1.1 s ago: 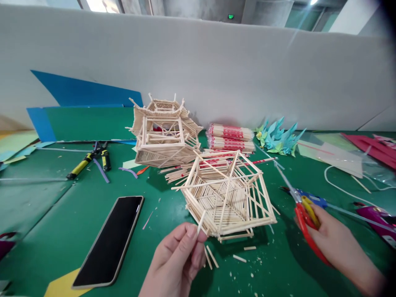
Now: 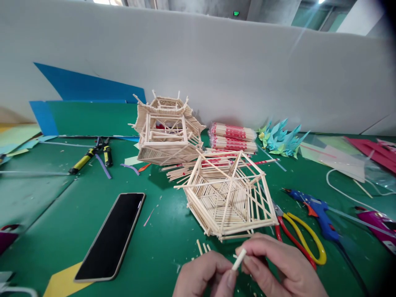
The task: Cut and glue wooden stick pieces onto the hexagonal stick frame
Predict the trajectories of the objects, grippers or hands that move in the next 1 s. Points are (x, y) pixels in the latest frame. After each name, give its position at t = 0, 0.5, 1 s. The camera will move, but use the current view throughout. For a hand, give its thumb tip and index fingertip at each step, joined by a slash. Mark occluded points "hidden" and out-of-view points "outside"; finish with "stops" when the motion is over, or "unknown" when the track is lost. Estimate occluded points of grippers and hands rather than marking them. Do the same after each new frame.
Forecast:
short wooden stick piece: (239, 260) (244, 263) (205, 226)
right hand: (244, 261)/(238, 267) (253, 256)/(251, 266) (253, 234)/(238, 229)

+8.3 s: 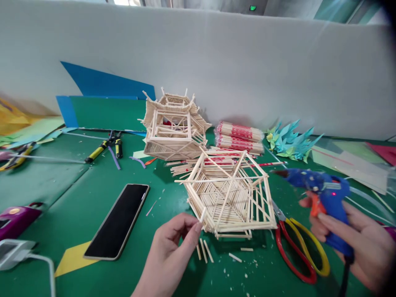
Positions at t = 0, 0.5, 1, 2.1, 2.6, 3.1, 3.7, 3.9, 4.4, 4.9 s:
short wooden stick piece: (202, 217) (205, 219) (217, 228) stops
left hand: (203, 224)/(201, 238) (203, 224)/(200, 240) (215, 233)/(212, 251) (208, 241)/(210, 262) (208, 242)/(208, 259) (207, 239)/(207, 259) (207, 237)/(208, 257) (207, 236)/(208, 256) (207, 245)/(212, 236) (207, 239)/(217, 234)

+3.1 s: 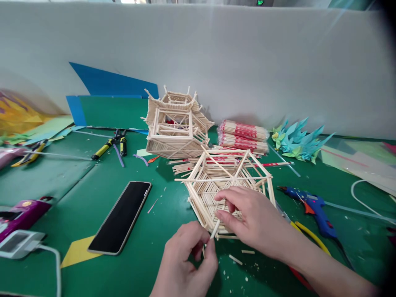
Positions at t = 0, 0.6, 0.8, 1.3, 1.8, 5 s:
left hand: (206, 240)/(205, 261) (206, 238)/(206, 259) (206, 237)/(206, 258) (206, 246)/(211, 238) (205, 240)/(216, 236) unknown

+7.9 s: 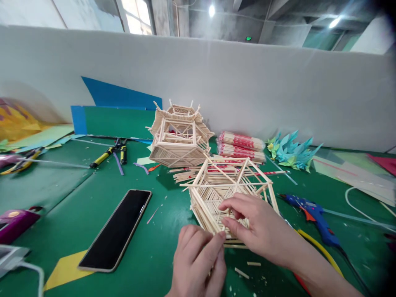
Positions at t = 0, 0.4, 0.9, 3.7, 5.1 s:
hexagonal wooden stick frame: (233, 203) (233, 203) (233, 203) (230, 214) (228, 213)
left hand: (215, 250)/(228, 239) (216, 249)/(228, 238) (215, 249)/(228, 240) (202, 175)/(199, 176) (206, 173)/(205, 177)

